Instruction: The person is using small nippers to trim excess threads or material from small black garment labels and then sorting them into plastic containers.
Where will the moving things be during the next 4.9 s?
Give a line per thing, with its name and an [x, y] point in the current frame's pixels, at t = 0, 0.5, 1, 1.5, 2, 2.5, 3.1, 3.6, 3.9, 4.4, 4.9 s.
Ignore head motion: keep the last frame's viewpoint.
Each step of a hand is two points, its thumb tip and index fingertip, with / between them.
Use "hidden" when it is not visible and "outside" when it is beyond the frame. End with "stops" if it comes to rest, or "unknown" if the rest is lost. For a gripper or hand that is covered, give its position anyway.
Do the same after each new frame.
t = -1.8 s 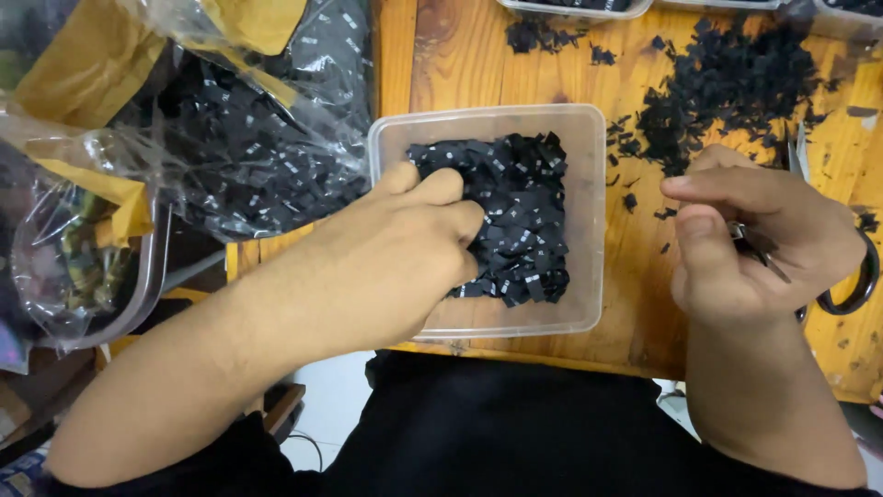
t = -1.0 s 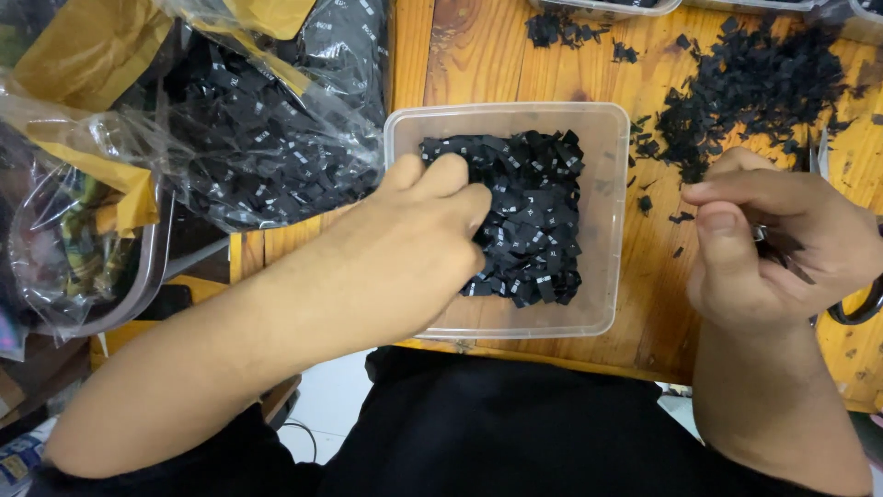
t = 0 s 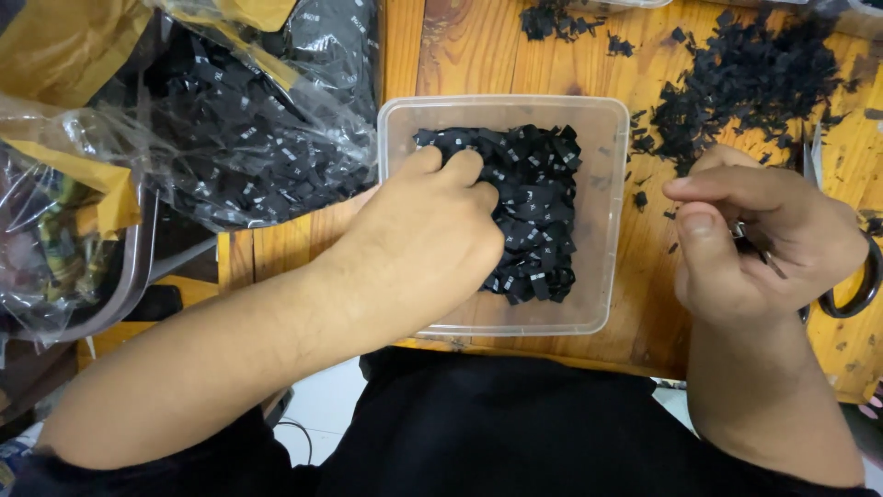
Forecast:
small metal thread nippers: [752, 242] [621, 258] [614, 268] [610, 274] [856, 217] [819, 245] [774, 246] [654, 243] [662, 245] [688, 242] [686, 240]
left hand: [448, 240]/[446, 266] [534, 241]/[537, 241] [556, 238]/[557, 242] [534, 205]/[537, 206] [672, 122]/[643, 131] [465, 246]/[463, 273] [464, 230]/[472, 246] [501, 237]/[511, 227] [498, 254]/[514, 257] [529, 270]/[534, 285] [467, 247]/[465, 261]
right hand: [690, 206]/[680, 179] [538, 281]/[562, 212] [532, 280]/[558, 240] [560, 263]/[566, 246] [809, 181]/[761, 150] [764, 199]/[747, 167] [713, 206]/[712, 164] [587, 217]/[590, 208] [596, 212]/[605, 193] [619, 208]/[626, 188] [617, 205]/[624, 187]

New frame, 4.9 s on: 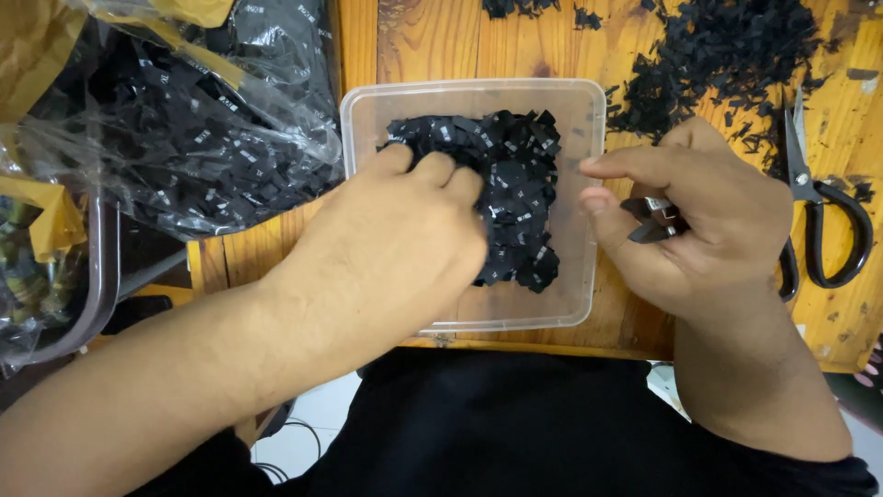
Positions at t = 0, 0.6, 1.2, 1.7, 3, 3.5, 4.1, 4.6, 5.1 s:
small metal thread nippers: [660, 218] [668, 223] [666, 232] [688, 241] [678, 233] [683, 238] [634, 229] [669, 209] [748, 173]
small black garment label: hidden hidden hidden hidden hidden hidden [545, 212] [571, 197] [656, 126]
left hand: [439, 239]/[438, 253] [492, 210]/[507, 219] [495, 239]/[506, 245] [486, 208]/[482, 228] [499, 244]/[508, 249] [517, 247]/[518, 257] [532, 222]/[523, 218] [518, 164]/[519, 178] [646, 110]/[668, 86]
right hand: [588, 185]/[594, 166] [597, 190]/[601, 170] [598, 198]/[596, 176] [620, 190]/[615, 185] [616, 195]/[610, 178] [615, 200]/[611, 173] [553, 231]/[555, 188] [584, 199]/[579, 187] [663, 133]/[662, 130]

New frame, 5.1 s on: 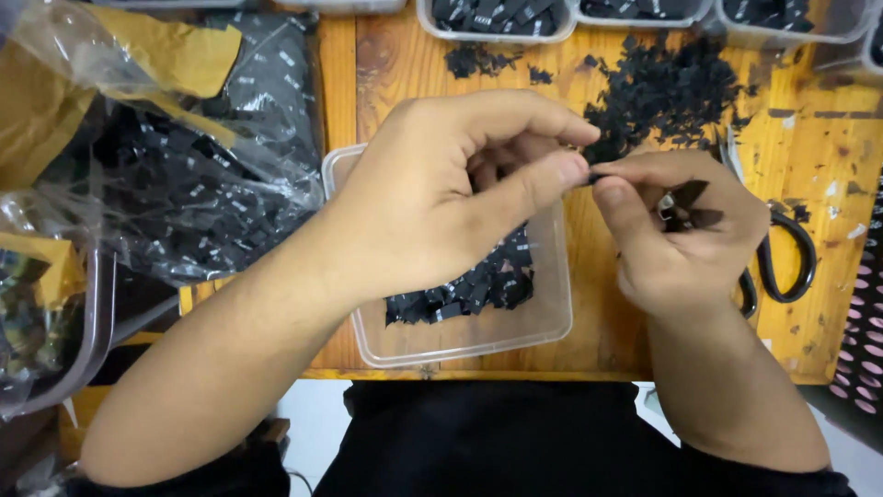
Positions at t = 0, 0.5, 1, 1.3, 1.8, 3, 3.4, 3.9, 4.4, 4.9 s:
small metal thread nippers: [680, 210] [632, 229] [630, 235] [663, 221] [664, 220] [684, 226] [680, 226] [673, 229] stops
small black garment label: [593, 175] [546, 211] [549, 204] [516, 137] [502, 75] hidden hidden hidden hidden hidden
left hand: [572, 169]/[593, 147] [529, 210]/[550, 196] [539, 215]/[548, 207] [504, 148]/[512, 109] [482, 85]/[490, 47] [478, 254]/[481, 269] [490, 260]/[495, 272] [499, 257]/[503, 269] [501, 277]/[495, 292] [502, 271]/[499, 283]
right hand: [606, 179]/[606, 175] [564, 203]/[563, 191] [558, 209]/[566, 178] [598, 186]/[612, 143] [598, 183]/[611, 147] [624, 187]/[627, 160] [619, 187]/[623, 161] [614, 189]/[615, 163] [612, 189]/[610, 163] [609, 189]/[605, 169]

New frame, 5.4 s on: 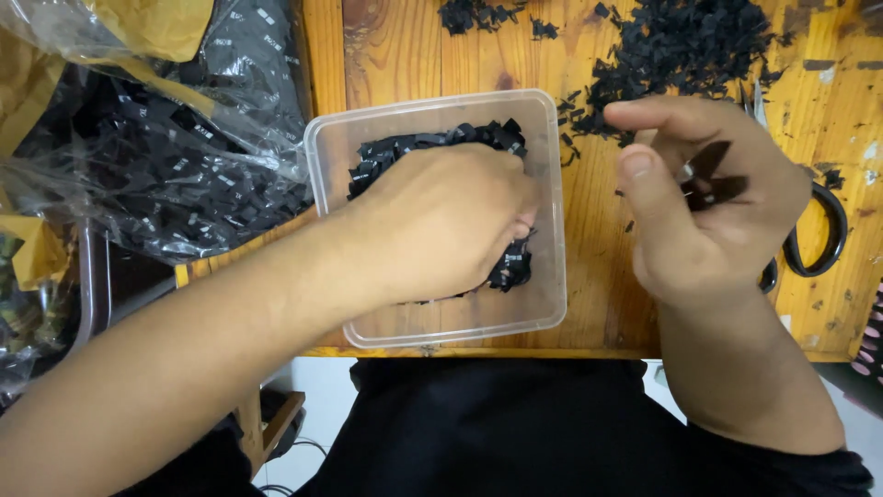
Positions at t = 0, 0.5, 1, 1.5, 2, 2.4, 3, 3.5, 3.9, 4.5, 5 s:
small metal thread nippers: [702, 181] [631, 176] [740, 128] [745, 130] [699, 178] [697, 177] [694, 182] [689, 183] [693, 186] [686, 182] [684, 183]
small black garment label: hidden [565, 139] [641, 110] [666, 84] hidden hidden hidden hidden hidden hidden hidden
left hand: [506, 222]/[510, 234] [557, 144]/[557, 154] [608, 94]/[609, 116] [612, 60]/[613, 84] [531, 168]/[525, 147] [477, 252]/[494, 250] [480, 266]/[484, 280] [485, 258]/[497, 260] [481, 263]/[508, 262] [473, 261]/[480, 274] [485, 264]/[501, 262]
right hand: [633, 144]/[627, 114] [557, 184]/[559, 131] [654, 123]/[652, 135] [667, 94]/[660, 97] [630, 125]/[639, 85] [635, 123]/[640, 85] [630, 130]/[629, 98] [628, 128]/[622, 103] [626, 134]/[623, 108] stops

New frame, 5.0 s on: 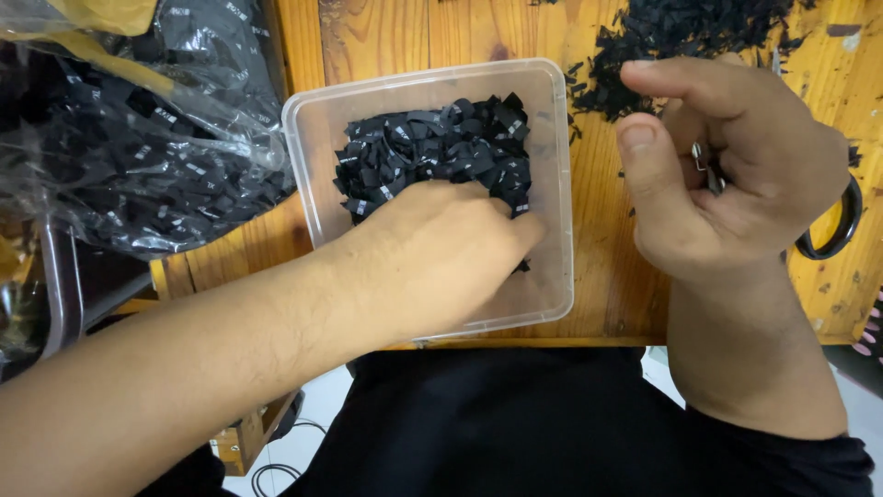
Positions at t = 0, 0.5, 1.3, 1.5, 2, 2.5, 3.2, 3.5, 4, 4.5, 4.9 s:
clear square plastic tub of black labels: [432, 199] [432, 199] [437, 203] [436, 207] [437, 214] [439, 214] [437, 213] [439, 214] stops
small metal thread nippers: [706, 164] [702, 168] [704, 169] [702, 170] [700, 174] [697, 174] [699, 174] [699, 178] [691, 175] [704, 176] [817, 176]
left hand: [483, 251]/[501, 249] [484, 260]/[473, 287] [458, 245]/[475, 245] [465, 263]/[482, 278] [446, 268]/[459, 293] [466, 254]/[464, 274] [480, 276]/[474, 300] [465, 274]/[465, 297] [467, 271]/[471, 290] [505, 244]/[503, 248] [525, 163]/[549, 198]
right hand: [636, 109]/[638, 76] [633, 110]/[634, 78] [632, 114]/[632, 80] [631, 117]/[625, 86] [631, 111]/[624, 87] [628, 112]/[624, 86] [630, 114]/[623, 92] [630, 115]/[623, 96] [626, 118]/[615, 92] [636, 116]/[628, 90] [741, 107]/[742, 67]

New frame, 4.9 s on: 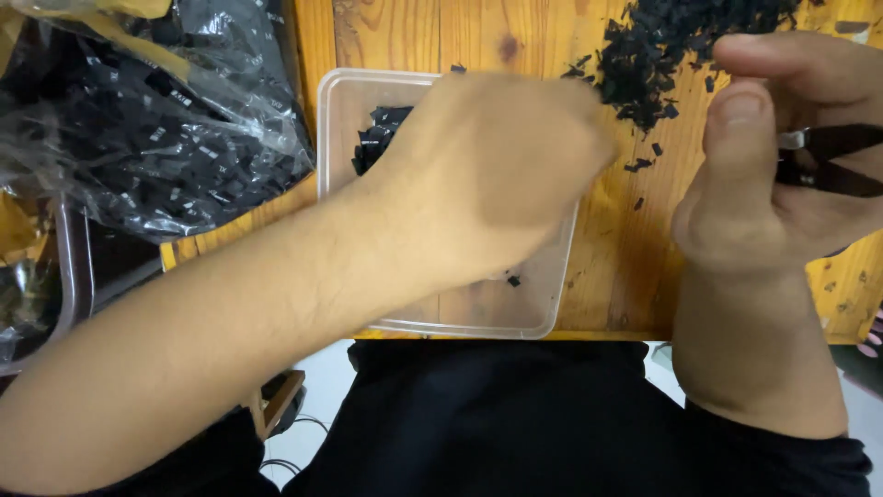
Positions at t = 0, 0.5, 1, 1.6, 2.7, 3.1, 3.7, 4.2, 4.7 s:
clear square plastic tub of black labels: [448, 203] [408, 227] [434, 198] [435, 194] [437, 195] [437, 195] [437, 195] [430, 193] [430, 198]
small metal thread nippers: [817, 157] [637, 147] [597, 139] [601, 129] [622, 135] [663, 138] [677, 140] [590, 152] [580, 141]
small black garment label: hidden hidden hidden hidden [511, 174] [590, 109] [575, 125] hidden hidden
left hand: [527, 149]/[550, 185] [436, 269]/[434, 257] [396, 230]/[423, 233] [428, 229]/[445, 244] [505, 173]/[505, 179] [582, 105]/[580, 111] [436, 171]/[457, 183] [447, 271]/[450, 295] [499, 347]/[439, 316]
right hand: [742, 89]/[744, 50] [562, 146]/[585, 97] [574, 134]/[573, 49] [577, 115]/[584, 38] [545, 142]/[563, 97] [581, 113]/[594, 128] [589, 113]/[603, 116] [543, 134]/[540, 83] [572, 133]/[543, 79]

